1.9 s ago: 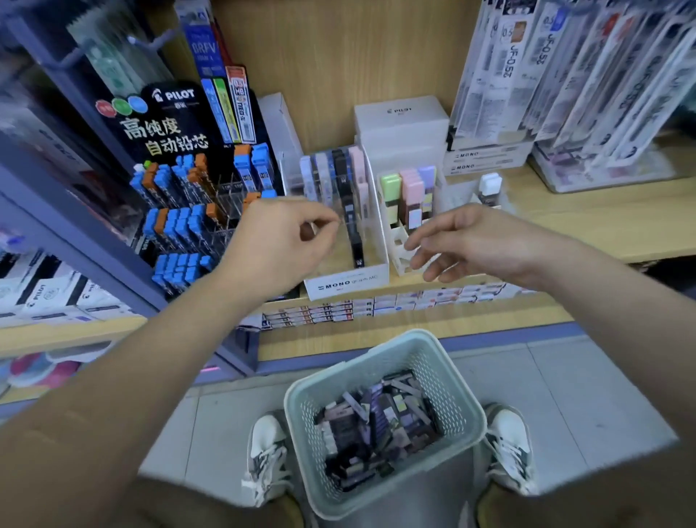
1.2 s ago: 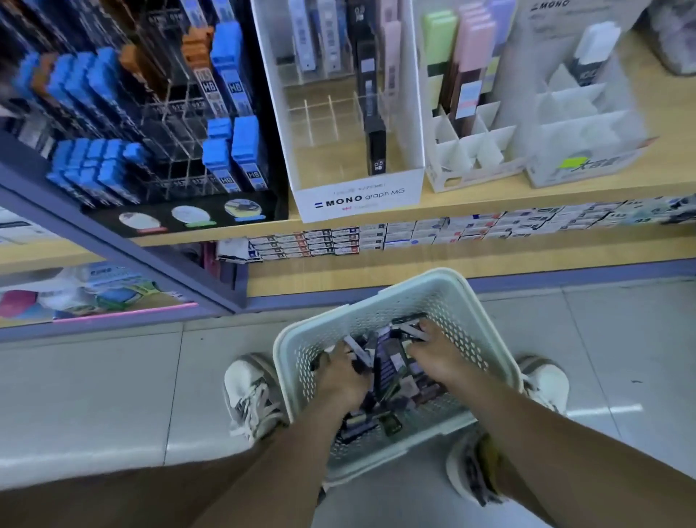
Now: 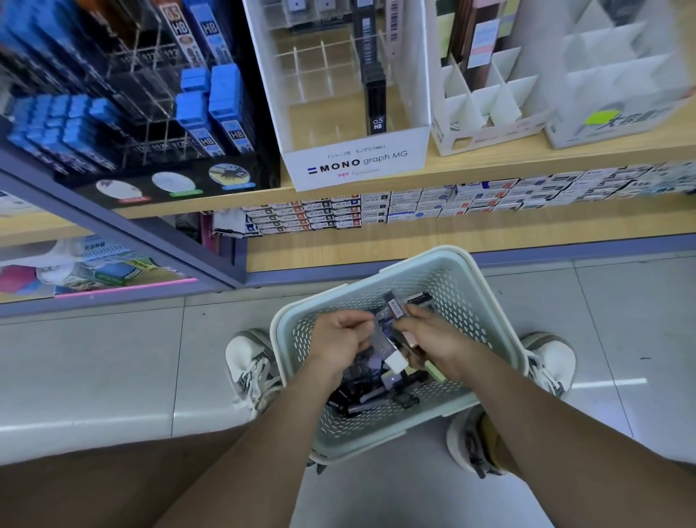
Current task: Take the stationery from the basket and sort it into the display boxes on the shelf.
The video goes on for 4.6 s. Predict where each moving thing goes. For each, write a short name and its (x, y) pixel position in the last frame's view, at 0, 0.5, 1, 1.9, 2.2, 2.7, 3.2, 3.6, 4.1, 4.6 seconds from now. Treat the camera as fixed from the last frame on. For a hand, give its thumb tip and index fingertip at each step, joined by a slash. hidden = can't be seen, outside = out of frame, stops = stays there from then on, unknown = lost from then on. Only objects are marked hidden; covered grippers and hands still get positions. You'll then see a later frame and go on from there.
green-capped lead case: (431, 367) (439, 360) (448, 369) outside (625, 41) outside outside outside (552, 7) outside
white-capped lead case: (400, 319) (413, 323) (418, 328) outside outside outside outside outside outside outside
left hand: (372, 326)/(375, 318) (359, 360)/(366, 329) (373, 328)/(371, 326) unknown
right hand: (394, 324)/(386, 323) (409, 308)/(405, 318) (412, 311)/(404, 317) (540, 17)/outside unknown

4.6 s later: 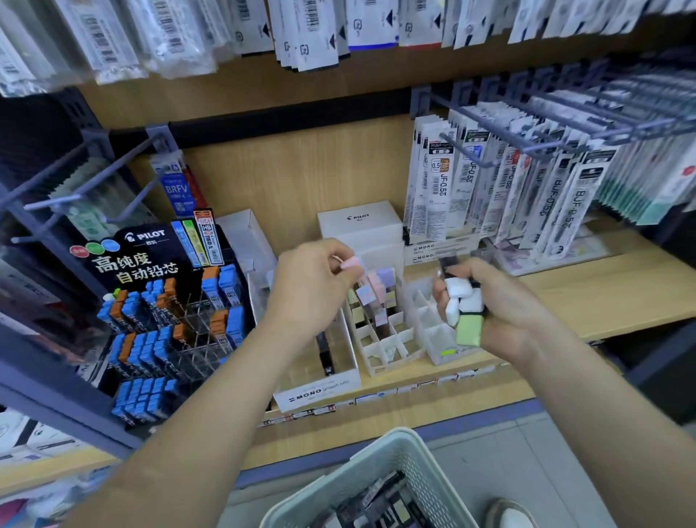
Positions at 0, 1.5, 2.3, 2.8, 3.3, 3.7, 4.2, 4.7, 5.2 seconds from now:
green-capped lead case: (469, 324) (492, 332) (542, 318) (543, 317) (543, 329) (541, 332) (529, 325) (527, 328) (519, 351)
pink-capped lead case: (364, 292) (391, 309) (439, 278) stops
white-capped lead case: (457, 283) (439, 295) (427, 280) (459, 269) (456, 284) (462, 280) (462, 280) hidden hidden
white-capped lead case: (452, 310) (479, 335) (531, 299) (528, 290) (510, 272) (501, 270) (472, 253) (458, 280) (460, 288)
white-capped lead case: (471, 299) (485, 320) (557, 296) (548, 295) (548, 306) (545, 309) (530, 298) (527, 303) (516, 324)
left hand: (362, 266)/(362, 264) (389, 271)/(386, 281) (430, 271)/(428, 250) (456, 256)/(451, 251) (453, 275)/(452, 279) (451, 242)/(460, 255) (446, 248)/(450, 233) (456, 268)/(461, 265) (462, 279)/(463, 274)
right hand: (440, 272)/(437, 274) (438, 306)/(443, 294) (529, 276)/(529, 263) (526, 263)/(516, 260) (516, 264)/(517, 272) (512, 272)/(514, 270) (509, 252)/(506, 265) (511, 288)/(508, 282) (497, 306)/(493, 303)

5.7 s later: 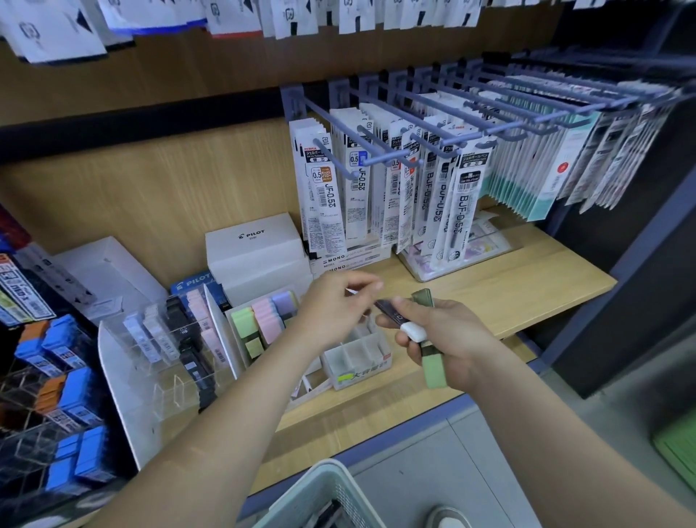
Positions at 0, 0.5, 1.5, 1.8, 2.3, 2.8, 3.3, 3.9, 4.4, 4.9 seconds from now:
green-capped lead case: (431, 354) (423, 329) (418, 313) (413, 310) (409, 313) (390, 308) (337, 325) (278, 344) (249, 330) (258, 342)
white-capped lead case: (400, 320) (381, 303) (360, 307) (362, 311) stops
slim pale grey lead case: hidden hidden hidden (422, 283) (414, 284) (393, 280) (346, 279) (337, 287) (330, 293) (308, 308)
left hand: (380, 286)/(388, 287) (377, 321)/(381, 267) (359, 298)/(361, 286) (363, 302)/(364, 288) (365, 298)/(362, 291) (354, 271)/(361, 267) (327, 367)/(327, 298) (217, 301)/(222, 307) (234, 300)/(231, 303) (243, 325)/(245, 318)
right hand: (389, 299)/(383, 313) (398, 266)/(383, 283) (415, 299)/(407, 288) (406, 300)/(402, 292) (405, 298)/(398, 297) (379, 289)/(377, 293) (311, 288)/(317, 293) (255, 313)/(258, 314) (320, 288)/(300, 287) (297, 307)/(286, 307)

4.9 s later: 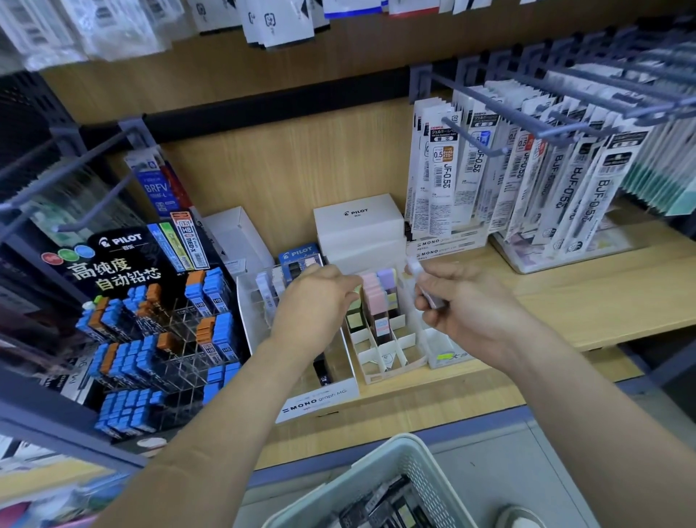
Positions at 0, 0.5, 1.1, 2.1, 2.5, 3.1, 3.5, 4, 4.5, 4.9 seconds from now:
green-capped lead case: (355, 314) (357, 313) (356, 315) (358, 295) stops
slim pale grey lead case: (424, 283) (417, 279) (406, 290) (293, 267) (275, 292) (293, 321) (294, 326) (293, 319) stops
left hand: (353, 294)/(353, 288) (361, 290)/(359, 280) (351, 290)/(349, 292) (257, 255)/(256, 249) (252, 271)/(256, 262) (284, 306)/(289, 300) (284, 306)/(285, 307) (283, 373)/(289, 378) outside outside/(331, 521)
right hand: (412, 281)/(402, 280) (407, 276)/(399, 274) (396, 284)/(386, 293) (344, 298)/(335, 300) (347, 313)/(336, 310) (346, 322)/(334, 318) (347, 327)/(336, 321) (394, 333)/(381, 333) (405, 518)/(400, 514) (402, 499)/(411, 497)

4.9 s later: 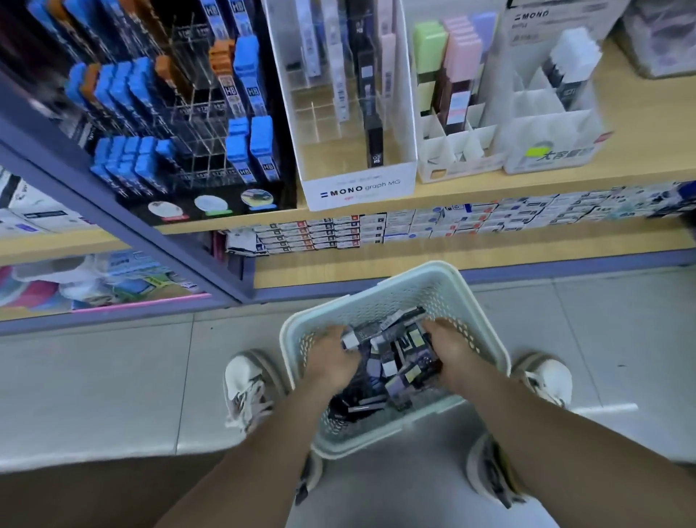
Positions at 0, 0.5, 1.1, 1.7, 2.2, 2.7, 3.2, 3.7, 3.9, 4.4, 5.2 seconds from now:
slim pink lead case: hidden (375, 341) (386, 324) (345, 324) (370, 238) (395, 106) (390, 109) (385, 106) (395, 85) (390, 87) outside
bunch of purple- and white-capped lead cases: hidden (391, 337) (405, 334) (446, 314) (446, 272) (462, 146) (467, 134) (458, 148) (477, 131) (468, 152) (454, 139)
slim grey lead case: hidden hidden hidden hidden hidden hidden hidden (329, 145) (321, 145) (322, 132) (390, 63)
slim black lead case: hidden hidden hidden hidden hidden hidden hidden (439, 188) (441, 197) (445, 195) (428, 176)
left hand: (355, 350)/(350, 328) (385, 368)/(382, 336) (396, 328)/(400, 326) (339, 327)/(350, 324) (364, 247)/(379, 254) (375, 142)/(384, 108) (392, 69)/(373, 136) (371, 65)/(365, 120) (371, 89)/(362, 87) (357, 55)/(355, 49) outside
right hand: (421, 319)/(427, 321) (369, 353)/(376, 343) (400, 311)/(396, 320) (436, 304)/(427, 311) (403, 211)/(401, 262) (429, 63)/(441, 108) (408, 61)/(415, 91) (425, 62)/(403, 124) (439, 49)/(412, 113) (425, 79)/(420, 133) (405, 58)/(439, 117)

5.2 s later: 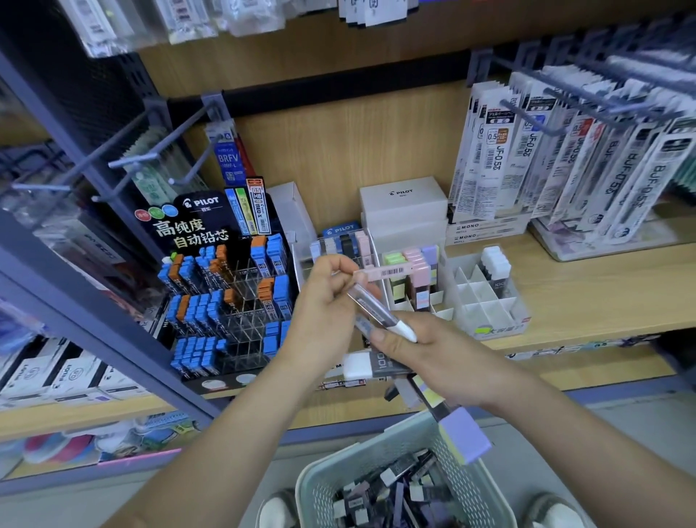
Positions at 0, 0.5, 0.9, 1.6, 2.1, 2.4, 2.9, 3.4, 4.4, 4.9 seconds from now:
slim pink lead case: (385, 272) (367, 269) (374, 286) (372, 284) hidden hidden hidden hidden (368, 284) (368, 284)
bunch of purple- and white-capped lead cases: (405, 368) (502, 299) (480, 309) (471, 319) (464, 300) (453, 304) (467, 285) (455, 294) (432, 307) (431, 317)
slim grey lead case: (364, 326) (459, 243) (441, 264) (427, 275) (401, 276) (413, 267) (369, 313) (316, 274) (310, 294) (334, 311)
slim black lead case: (391, 392) (483, 335) (471, 348) (462, 361) (440, 336) (431, 336) (406, 312) (359, 283) (342, 313) (346, 334)
left hand: (358, 269)/(357, 270) (360, 252)/(360, 250) (370, 264)/(370, 273) (368, 253)/(374, 261) (396, 283)/(399, 272) (400, 304)/(423, 243) (378, 301)/(392, 301) (343, 281)/(349, 277) (336, 316)/(328, 315) (342, 313)/(328, 304)
right hand: (372, 325)/(395, 352) (470, 256)/(483, 300) (454, 273)/(464, 307) (441, 282)/(439, 308) (442, 256)/(440, 291) (430, 263)/(419, 293) (443, 233)/(430, 261) (424, 261)/(422, 292) (409, 277)/(401, 297) (410, 288)/(410, 315)

